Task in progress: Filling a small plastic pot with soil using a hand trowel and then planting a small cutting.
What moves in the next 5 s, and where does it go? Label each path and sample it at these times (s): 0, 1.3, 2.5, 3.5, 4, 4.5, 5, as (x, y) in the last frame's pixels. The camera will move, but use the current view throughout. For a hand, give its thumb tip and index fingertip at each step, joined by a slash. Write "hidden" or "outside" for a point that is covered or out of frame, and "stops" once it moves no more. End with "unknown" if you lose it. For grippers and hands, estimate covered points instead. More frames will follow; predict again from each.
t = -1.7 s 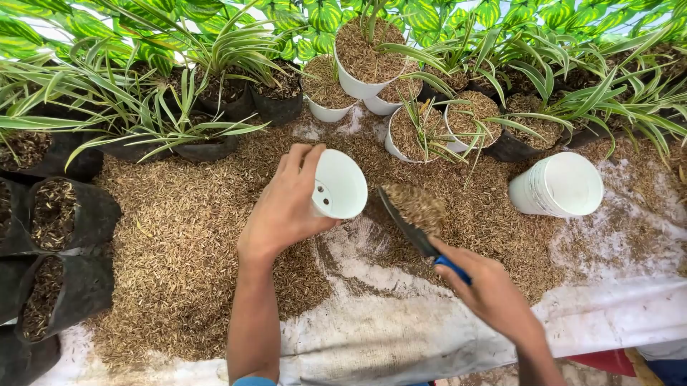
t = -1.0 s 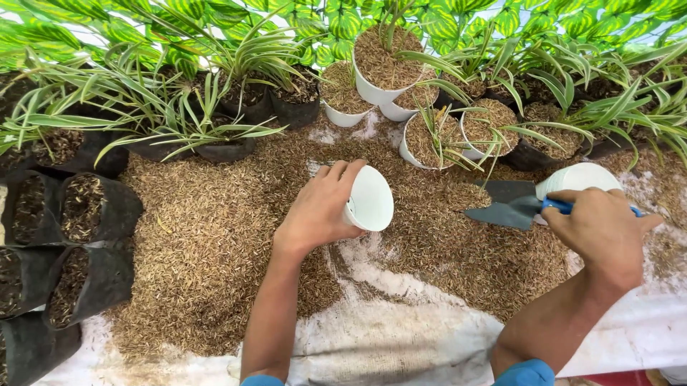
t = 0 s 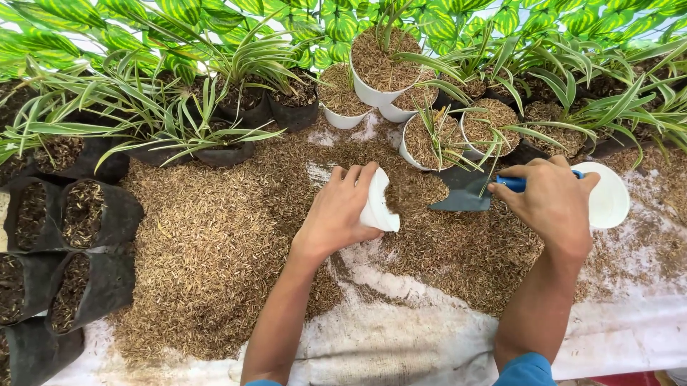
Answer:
small white plastic pot: (376, 202) (365, 202) (352, 203) stops
hand trowel with blue handle: (480, 191) (455, 196) (484, 202) (441, 193) (458, 196) (448, 174) (482, 155)
left hand: (378, 238)/(374, 166) (355, 245)/(356, 167) (323, 196)/(323, 196) (322, 201)/(326, 198) (326, 187)/(323, 170) (326, 190)/(327, 172) (333, 182)/(334, 170)
right hand: (489, 187)/(502, 179) (460, 199)/(471, 184) (491, 203)/(511, 190) (452, 196)/(458, 188) (470, 199)/(476, 192) (446, 177)/(468, 157) (460, 158)/(463, 148)

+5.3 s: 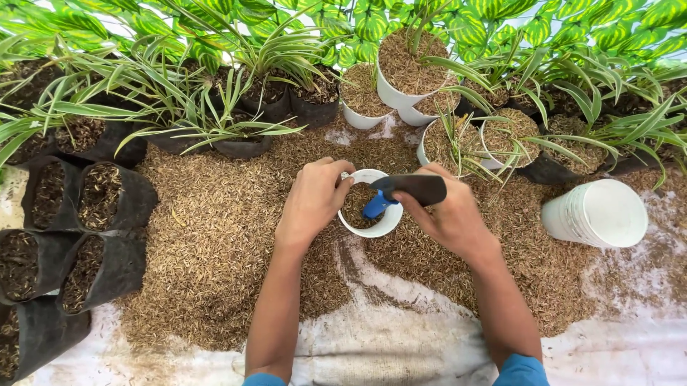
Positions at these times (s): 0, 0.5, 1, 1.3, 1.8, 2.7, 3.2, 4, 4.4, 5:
small white plastic pot: (369, 204) (368, 200) (365, 202) (363, 200) (355, 193) (350, 192) (324, 168) (326, 156) stops
hand trowel with blue handle: (401, 193) (405, 188) (391, 203) (438, 196) (411, 175) (416, 180) (390, 178) (349, 220) (369, 223) (366, 234)
left hand: (350, 182)/(356, 175) (345, 184)/(348, 172) (343, 185)/(350, 175) (337, 184)/(345, 173) (326, 180)/(334, 169) (320, 180)/(328, 168) (289, 161)/(293, 146) (290, 150)/(292, 136) stops
right hand: (399, 192)/(401, 193) (400, 189)/(399, 190) (383, 206)/(378, 198) (417, 200)/(416, 191) (425, 201)/(428, 195) (434, 199)/(430, 191) (405, 200)/(398, 193) (384, 256)/(352, 235) (383, 268)/(365, 241) (371, 275)/(367, 260)

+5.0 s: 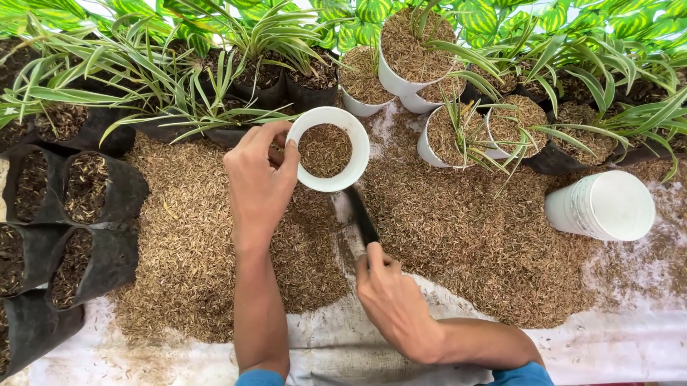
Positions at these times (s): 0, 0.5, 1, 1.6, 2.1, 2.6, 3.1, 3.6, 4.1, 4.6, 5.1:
small white plastic pot: (327, 150) (332, 153) (335, 157) (354, 175) (355, 177) (356, 177) (364, 181) (367, 183) (368, 191) (368, 201) (365, 200)
hand trowel with blue handle: (366, 227) (410, 204) (387, 242) (530, 205) (543, 200) (537, 207) (495, 197) (487, 194) (495, 198) (431, 193) (522, 215)
left hand: (291, 143)/(291, 124) (297, 145)/(297, 129) (302, 147)/(303, 130) (327, 165)/(330, 149) (343, 162)/(333, 147) (364, 207)/(340, 141) (360, 225)/(357, 141) (364, 226)/(358, 146) (369, 184)/(360, 153) (346, 177)/(354, 168) (335, 193)/(340, 165)
right hand: (371, 270)/(367, 254) (409, 246)/(406, 230) (395, 288)/(402, 276) (542, 232)/(547, 207) (561, 215)/(575, 202) (565, 218)/(564, 219) (518, 202)/(516, 198) (498, 200)/(509, 201) (515, 202)/(521, 202) (439, 196)/(460, 184) (541, 215)/(558, 214)

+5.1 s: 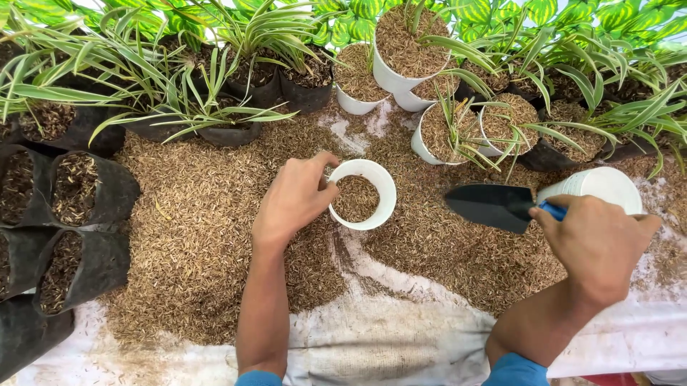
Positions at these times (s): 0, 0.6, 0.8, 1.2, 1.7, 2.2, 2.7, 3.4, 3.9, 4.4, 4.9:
hand trowel with blue handle: (515, 209) (444, 185) (456, 188) (466, 190) (447, 175) (414, 160) (505, 192) (463, 190) (413, 177) (437, 158) (402, 171)
left hand: (331, 189)/(336, 161) (332, 191)/(339, 177) (339, 183)/(339, 169) (336, 180)/(340, 171) (329, 183)/(333, 166) (322, 182)/(324, 169) (324, 173)/(326, 163) (326, 171)/(327, 159) (323, 172)/(329, 168) (324, 170)/(333, 164) (324, 170)/(333, 163)
right hand: (533, 208)/(550, 207) (457, 186)/(459, 181) (470, 189)/(480, 196) (482, 195)/(495, 190) (460, 195)/(488, 174) (435, 186)/(440, 167) (527, 201)/(533, 186) (480, 195)/(490, 192) (429, 183)/(440, 166) (426, 168)/(423, 163) (392, 170)/(391, 173)

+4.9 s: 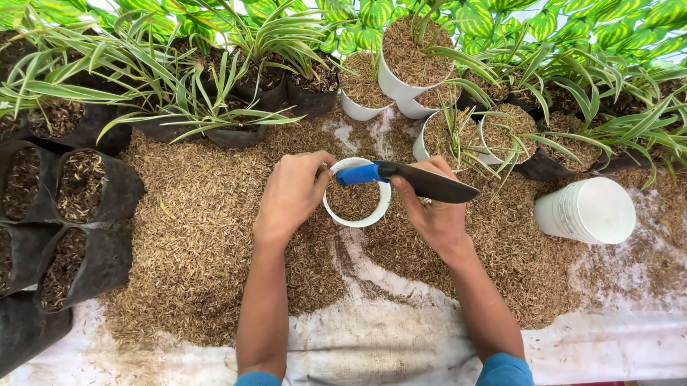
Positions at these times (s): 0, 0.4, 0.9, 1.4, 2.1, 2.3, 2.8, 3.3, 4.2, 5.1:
small white plastic pot: (356, 193) (356, 193) (356, 192) (357, 193) (350, 185) (346, 182) (347, 183) (348, 182) (363, 186) (361, 191)
hand trowel with blue handle: (406, 177) (401, 193) (412, 186) (407, 188) (446, 177) (438, 192) (399, 169) (502, 202) (463, 196) (472, 192)
left hand: (329, 174)/(338, 167) (329, 176)/(339, 169) (328, 176)/(338, 170) (329, 175)/(338, 169) (317, 178)/(323, 173) (314, 180)/(317, 175) (315, 176)/(318, 170) (353, 201)/(329, 143) (360, 227)/(349, 145) (335, 178)/(335, 169)
right hand: (396, 176)/(395, 178) (392, 192)/(390, 192) (406, 185)/(403, 186) (402, 185)/(399, 185) (452, 198)/(463, 196) (453, 219)/(459, 205) (418, 186)/(416, 178) (516, 220)/(520, 200) (476, 205)/(469, 194) (488, 202)/(494, 186)

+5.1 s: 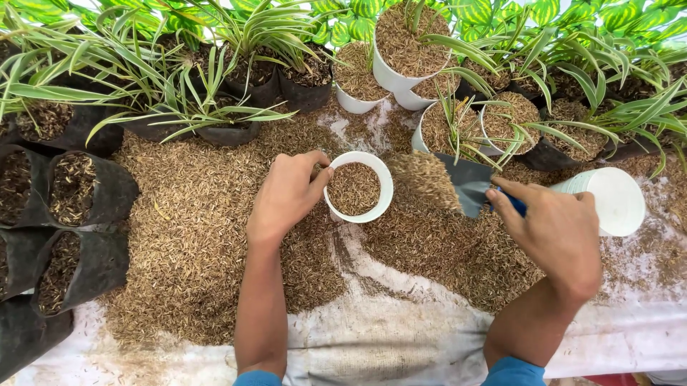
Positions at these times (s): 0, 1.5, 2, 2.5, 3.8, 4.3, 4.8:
hand trowel with blue handle: (471, 186) (492, 200) (437, 190) (434, 186) (429, 174) (397, 182) (396, 208)
left hand: (330, 175)/(330, 165) (327, 170)/(328, 155) (322, 174)/(332, 169) (328, 174)/(331, 169) (330, 172)/(342, 156) stops
right hand: (488, 196)/(495, 179) (511, 212)/(519, 199) (455, 198)/(450, 185) (455, 206)/(456, 186) (421, 171)/(423, 170) (395, 179)/(394, 177) (390, 205)/(386, 202)

